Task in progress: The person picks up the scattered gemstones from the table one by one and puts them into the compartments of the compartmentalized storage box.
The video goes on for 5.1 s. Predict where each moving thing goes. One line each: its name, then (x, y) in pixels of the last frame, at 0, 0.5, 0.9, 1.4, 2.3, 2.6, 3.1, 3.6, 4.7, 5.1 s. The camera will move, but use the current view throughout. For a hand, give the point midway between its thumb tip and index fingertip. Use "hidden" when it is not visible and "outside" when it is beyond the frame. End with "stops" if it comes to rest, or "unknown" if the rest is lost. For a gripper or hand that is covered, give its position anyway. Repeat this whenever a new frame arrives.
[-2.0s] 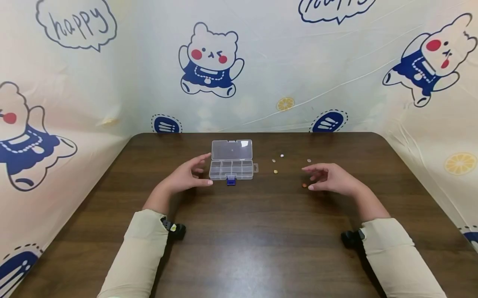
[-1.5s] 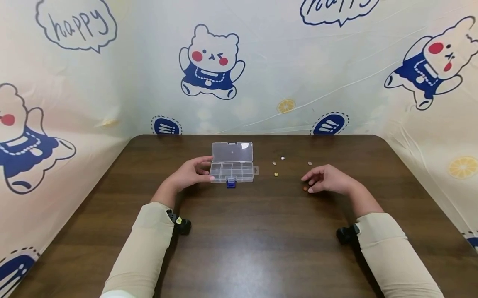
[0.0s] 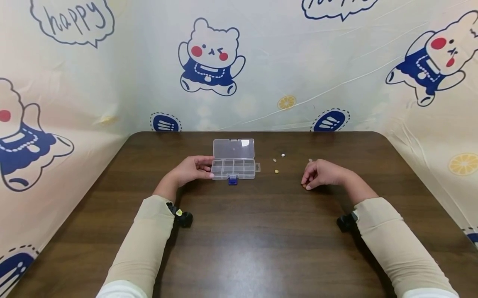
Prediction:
orange gemstone: (305, 186) (300, 181) (294, 175) (286, 169) (267, 161) (262, 160) (257, 159) (254, 158) (252, 161) (251, 166)
right hand: (298, 187) (293, 182) (287, 175) (279, 169) (260, 161) (255, 160) (250, 159) (247, 158) (244, 162) (250, 161)

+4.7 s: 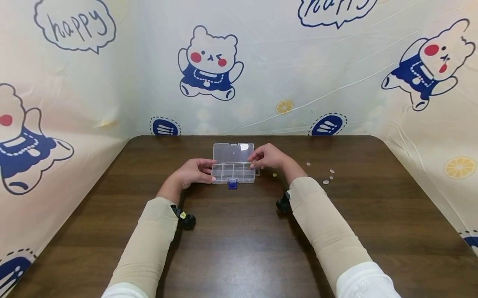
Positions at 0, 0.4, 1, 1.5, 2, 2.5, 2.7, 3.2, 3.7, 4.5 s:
yellow gemstone: (275, 175) (275, 175) (275, 175) (275, 175) (275, 175) (275, 175) (275, 175) (275, 175) (273, 174) (266, 169)
right hand: (243, 165) (248, 164) (256, 168) (261, 170) (267, 173) (268, 176) (268, 176) (268, 177) (266, 174) (259, 170)

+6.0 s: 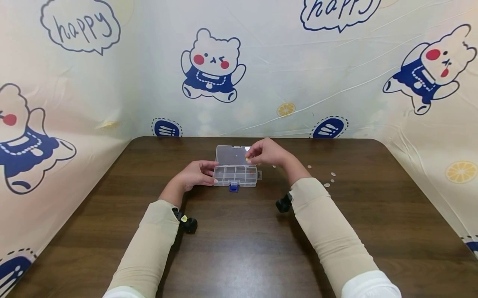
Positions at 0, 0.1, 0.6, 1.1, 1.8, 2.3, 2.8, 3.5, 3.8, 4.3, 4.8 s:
yellow gemstone: (248, 160) (246, 161) (240, 163) (240, 166) (243, 171) stops
right hand: (240, 162) (239, 162) (233, 164) (232, 168) (236, 164) (240, 163) (247, 163) (258, 164) (262, 164) (268, 164) (269, 167)

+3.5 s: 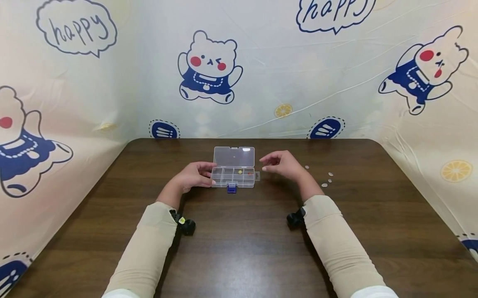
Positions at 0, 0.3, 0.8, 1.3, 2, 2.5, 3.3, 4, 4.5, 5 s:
pale translucent gemstone: (272, 167) (272, 167) (272, 167) (272, 167) (272, 167) (272, 169) (272, 169) (264, 163) (259, 162) (254, 161)
right hand: (255, 165) (260, 165) (265, 165) (267, 167) (265, 169) (266, 170) (265, 169) (257, 163) (251, 162) (246, 161)

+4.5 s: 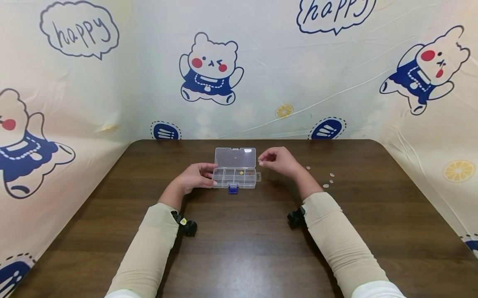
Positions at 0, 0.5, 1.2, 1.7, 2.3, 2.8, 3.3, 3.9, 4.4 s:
pale translucent gemstone: (260, 163) (256, 161) (248, 160) (241, 162) (235, 165) (230, 168) (229, 170) hidden hidden
right hand: (253, 163) (247, 162) (239, 161) (233, 162) (227, 166) (223, 169) (221, 171) (223, 167) (228, 166)

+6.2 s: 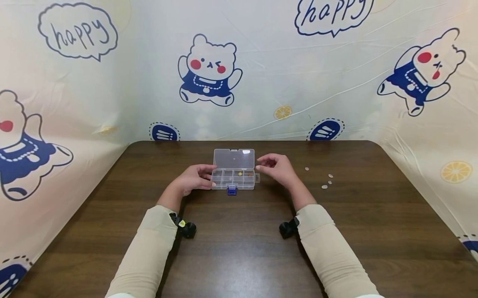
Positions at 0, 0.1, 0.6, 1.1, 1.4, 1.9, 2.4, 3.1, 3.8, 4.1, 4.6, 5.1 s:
white gemstone: (279, 162) (279, 162) (279, 162) (279, 162) (279, 162) (279, 162) (279, 162) (279, 162) (278, 165) (278, 165) (275, 165) (268, 165)
right hand: (251, 165) (252, 164) (258, 163) (264, 161) (268, 161) (270, 161) (272, 162) (272, 163) (271, 164) (271, 165) (268, 165) (260, 165)

